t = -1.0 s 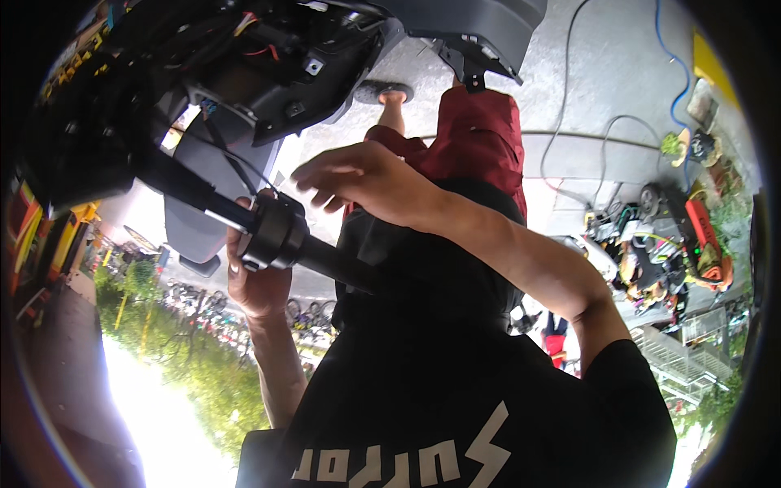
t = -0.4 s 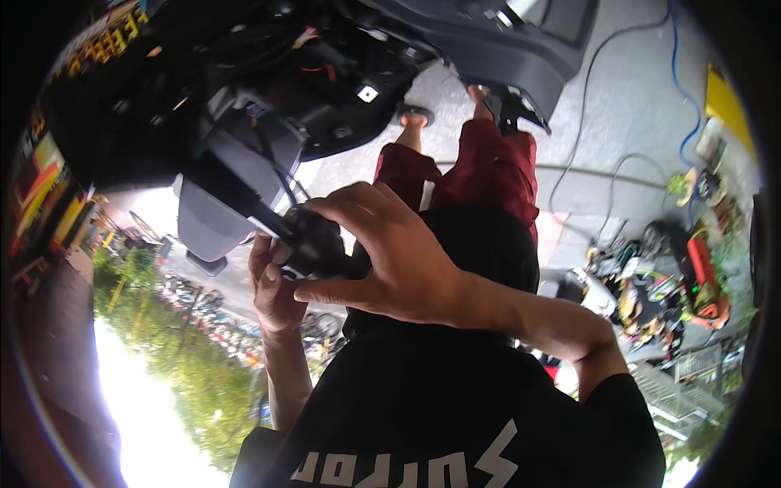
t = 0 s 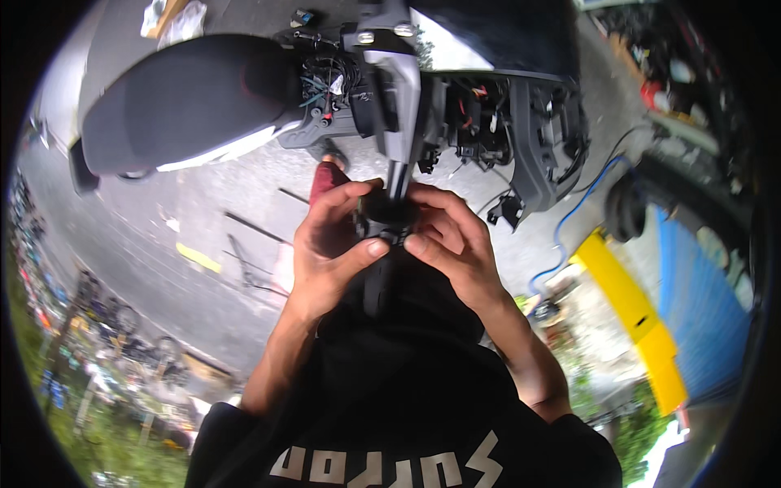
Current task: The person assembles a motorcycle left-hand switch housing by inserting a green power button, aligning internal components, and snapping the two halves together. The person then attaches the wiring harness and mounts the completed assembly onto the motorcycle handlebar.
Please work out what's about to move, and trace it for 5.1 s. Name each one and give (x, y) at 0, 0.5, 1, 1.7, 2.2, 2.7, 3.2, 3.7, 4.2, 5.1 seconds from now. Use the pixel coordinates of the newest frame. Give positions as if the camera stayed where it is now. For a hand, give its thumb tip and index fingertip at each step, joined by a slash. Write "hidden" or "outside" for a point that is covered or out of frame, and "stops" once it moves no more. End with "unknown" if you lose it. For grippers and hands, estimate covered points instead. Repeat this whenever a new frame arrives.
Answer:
black switch housing with green button: (387, 216) (380, 223) (385, 222) (388, 222) (387, 216) (402, 234) (395, 228) (373, 214) (379, 228) (388, 227)
left hand: (389, 248)/(368, 184) (433, 243)/(393, 176) (428, 243)/(392, 182) (383, 232)/(376, 182) (382, 250)/(381, 192) (386, 278)/(400, 202) (413, 281)/(398, 183) (416, 233)/(376, 156) (417, 234)/(421, 167) (347, 273)/(349, 226)
right hand: (411, 244)/(411, 196) (458, 238)/(456, 188) (470, 239)/(459, 187) (411, 232)/(413, 186) (412, 252)/(418, 204) (425, 281)/(443, 228) (441, 265)/(443, 216) outside (430, 203)/(432, 161) (398, 279)/(410, 242)

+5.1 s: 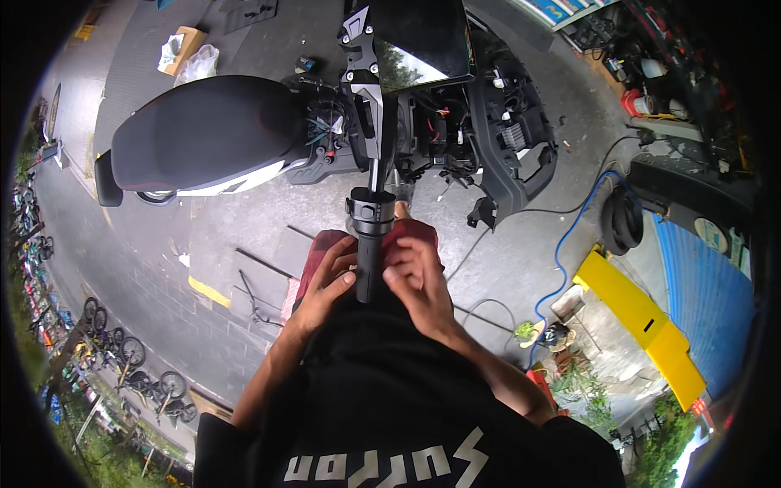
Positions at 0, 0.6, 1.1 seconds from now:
left hand: (346, 269)/(348, 237) (346, 210)/(383, 172) (381, 155)/(402, 171)
right hand: (389, 273)/(399, 244) (370, 251)/(424, 210) (358, 245)/(412, 224)

